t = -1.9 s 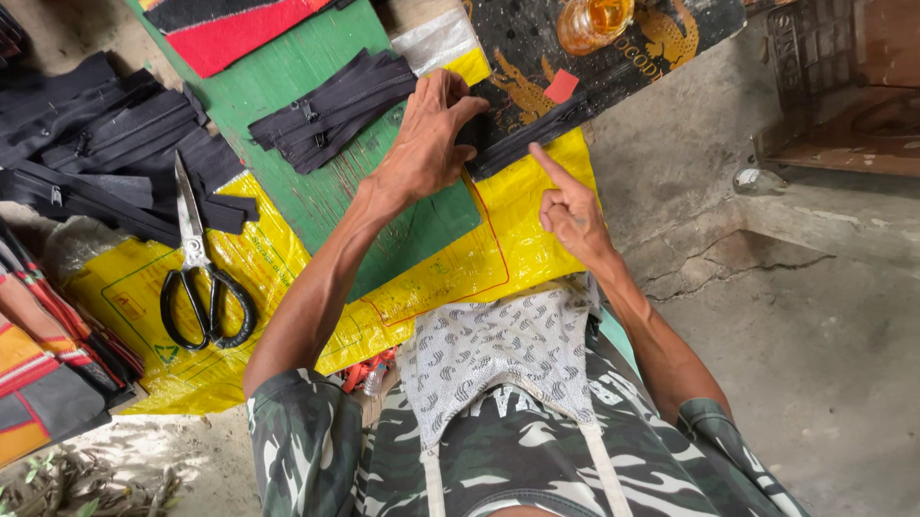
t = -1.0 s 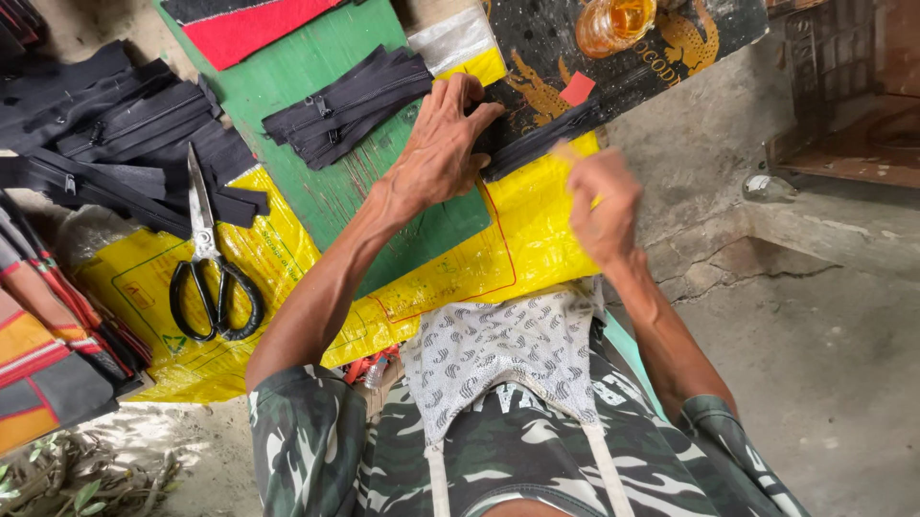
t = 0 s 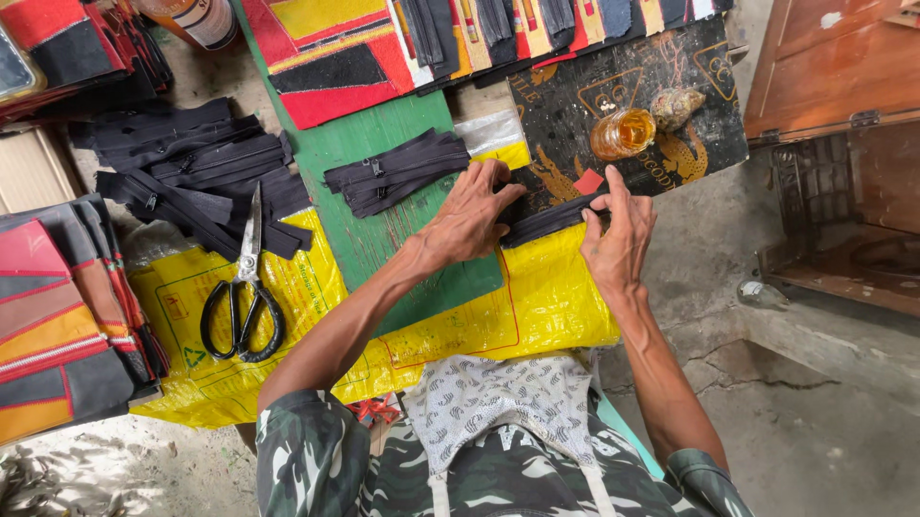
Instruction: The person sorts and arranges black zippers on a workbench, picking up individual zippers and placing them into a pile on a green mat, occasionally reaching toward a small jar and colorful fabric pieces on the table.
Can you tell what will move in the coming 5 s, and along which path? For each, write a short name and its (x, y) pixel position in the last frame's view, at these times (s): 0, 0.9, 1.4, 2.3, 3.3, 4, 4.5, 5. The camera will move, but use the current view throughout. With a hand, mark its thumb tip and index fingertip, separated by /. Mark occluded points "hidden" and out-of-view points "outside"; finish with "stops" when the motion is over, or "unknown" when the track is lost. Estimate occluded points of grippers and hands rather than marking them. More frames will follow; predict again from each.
black zipper: (553, 218) (655, 111) outside outside hidden (596, 7) (596, 7) hidden
black zipper: hidden hidden hidden hidden hidden (431, 142) (448, 158) (484, 174)
left hand: (500, 236)/(522, 188) (527, 211)/(537, 153) outside outside (420, 74)/(425, 69) (426, 158)/(424, 131) (451, 173)/(441, 132) (472, 168)/(472, 160)
right hand: (587, 215)/(612, 167) (700, 106)/(785, 62) outside outside unknown

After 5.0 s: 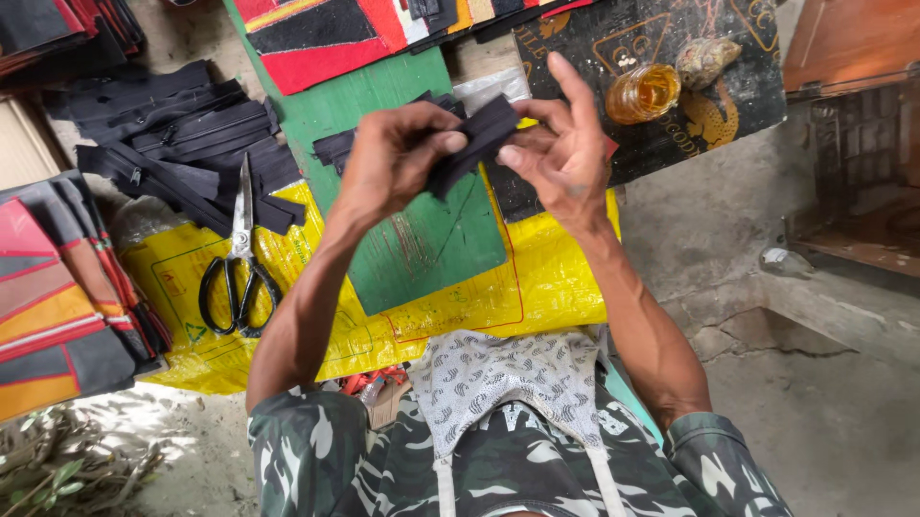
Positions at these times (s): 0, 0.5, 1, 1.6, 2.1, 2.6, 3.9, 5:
black zipper: (471, 145) (525, 133) (598, 185) (605, 183) (580, 191) (573, 193) (552, 204) (563, 181)
left hand: (458, 138)/(457, 129) (510, 127)/(505, 130) (599, 180)/(590, 180) (603, 178)/(592, 177) (533, 216)/(532, 181) (524, 216)/(522, 183) (521, 194)/(509, 157) (527, 181)/(533, 121)
right hand: (508, 152)/(558, 64) (674, 185)/(703, 153) (660, 208)/(690, 182) (637, 199)/(663, 167) (630, 198)/(653, 166) (603, 195)/(648, 168) (505, 227)/(584, 175) (693, 120)/(661, 91)

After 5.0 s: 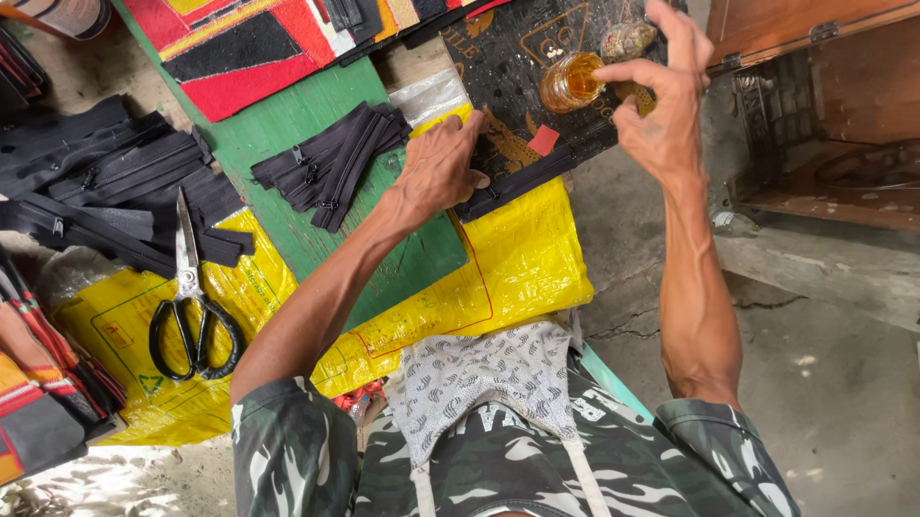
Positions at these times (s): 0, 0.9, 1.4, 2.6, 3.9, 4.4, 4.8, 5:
black zipper: (517, 181) (511, 203) (516, 197) (515, 195) (518, 192) stops
left hand: (484, 185)/(481, 127) (478, 200)/(474, 145) (481, 194)/(476, 137) (484, 193)/(478, 137) (472, 204)/(478, 139) (472, 200)/(481, 131) stops
right hand: (629, 110)/(595, 86) (579, 242)/(580, 184) (587, 253)/(598, 193) (561, 238)/(548, 186) (503, 271)/(480, 223) (506, 270)/(482, 217) (525, 255)/(510, 205) (505, 266)/(478, 220)

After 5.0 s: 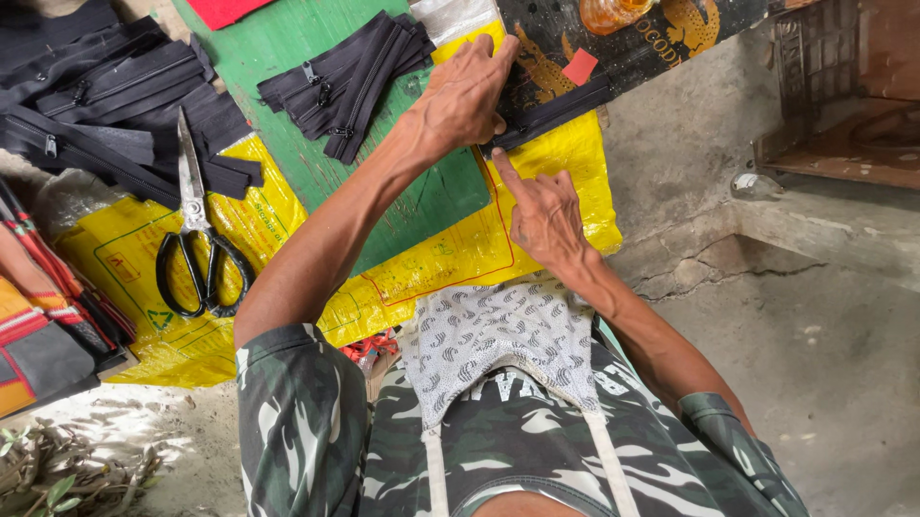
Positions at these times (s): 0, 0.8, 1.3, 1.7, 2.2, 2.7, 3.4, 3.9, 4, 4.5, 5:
right hand: (528, 203)/(502, 149) (697, 18)/outside outside/(653, 6) (555, 174)/(540, 136) (532, 183)/(520, 143) (523, 189)/(506, 142) (516, 182)/(504, 136) (525, 194)/(512, 149) (528, 195)/(510, 137) (667, 43)/(650, 33) outside

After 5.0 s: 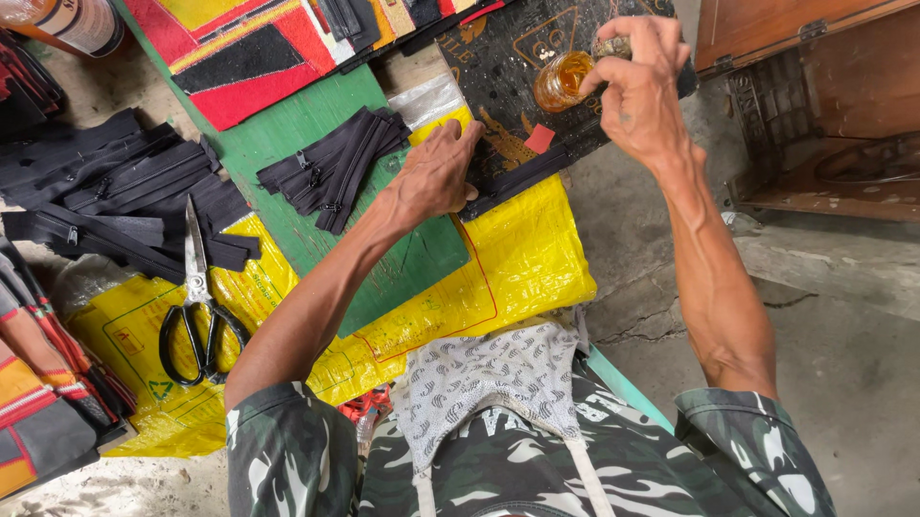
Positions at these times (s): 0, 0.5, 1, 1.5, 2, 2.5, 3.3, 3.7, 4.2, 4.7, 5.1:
left hand: (472, 202)/(474, 133) (471, 199)/(475, 130) (470, 198)/(475, 129) (470, 198)/(475, 129) (468, 198)/(476, 133) (467, 191)/(471, 165) (474, 207)/(474, 198) (489, 196)/(494, 173) (473, 183)/(466, 173) (484, 212)/(476, 199) (487, 213)/(476, 200)
right hand: (619, 88)/(592, 97) (583, 181)/(565, 156) (588, 191)/(570, 163) (591, 198)/(566, 161) (575, 208)/(555, 167) (595, 196)/(578, 163) (518, 183)/(509, 140) (521, 195)/(510, 140) (541, 171)/(575, 124) (548, 170)/(577, 125) (549, 169)/(579, 125)

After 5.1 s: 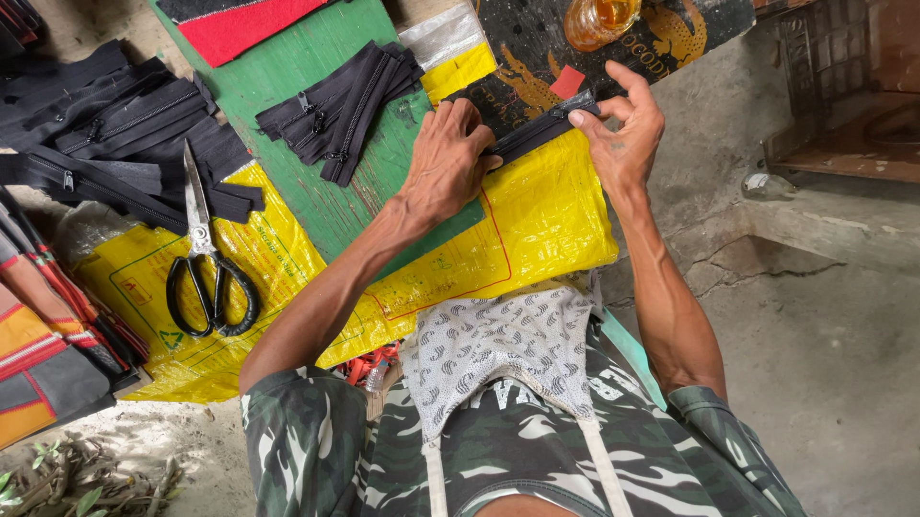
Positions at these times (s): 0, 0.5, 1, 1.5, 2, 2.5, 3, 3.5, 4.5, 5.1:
black zipper: (535, 132) (540, 125) (542, 124) (544, 121) (542, 122) (540, 123) (545, 119) (548, 119) (549, 127) (547, 127)
left hand: (497, 162)/(486, 147) (485, 162)/(527, 127) (483, 163)/(537, 136) (484, 162)/(536, 134) (482, 164)/(532, 135) (488, 168)/(531, 136) (508, 169)/(533, 139) (509, 168)/(532, 138) (488, 182)/(533, 142) (482, 173)/(529, 137)
right hand: (570, 113)/(608, 60) (585, 98)/(625, 43) (585, 101)/(623, 43) (586, 96)/(623, 41) (576, 113)/(634, 63) (646, 87)/(668, 35) (637, 41)/(604, 10) (662, 61)/(631, 10) (587, 182)/(593, 111) (582, 190)/(573, 128)

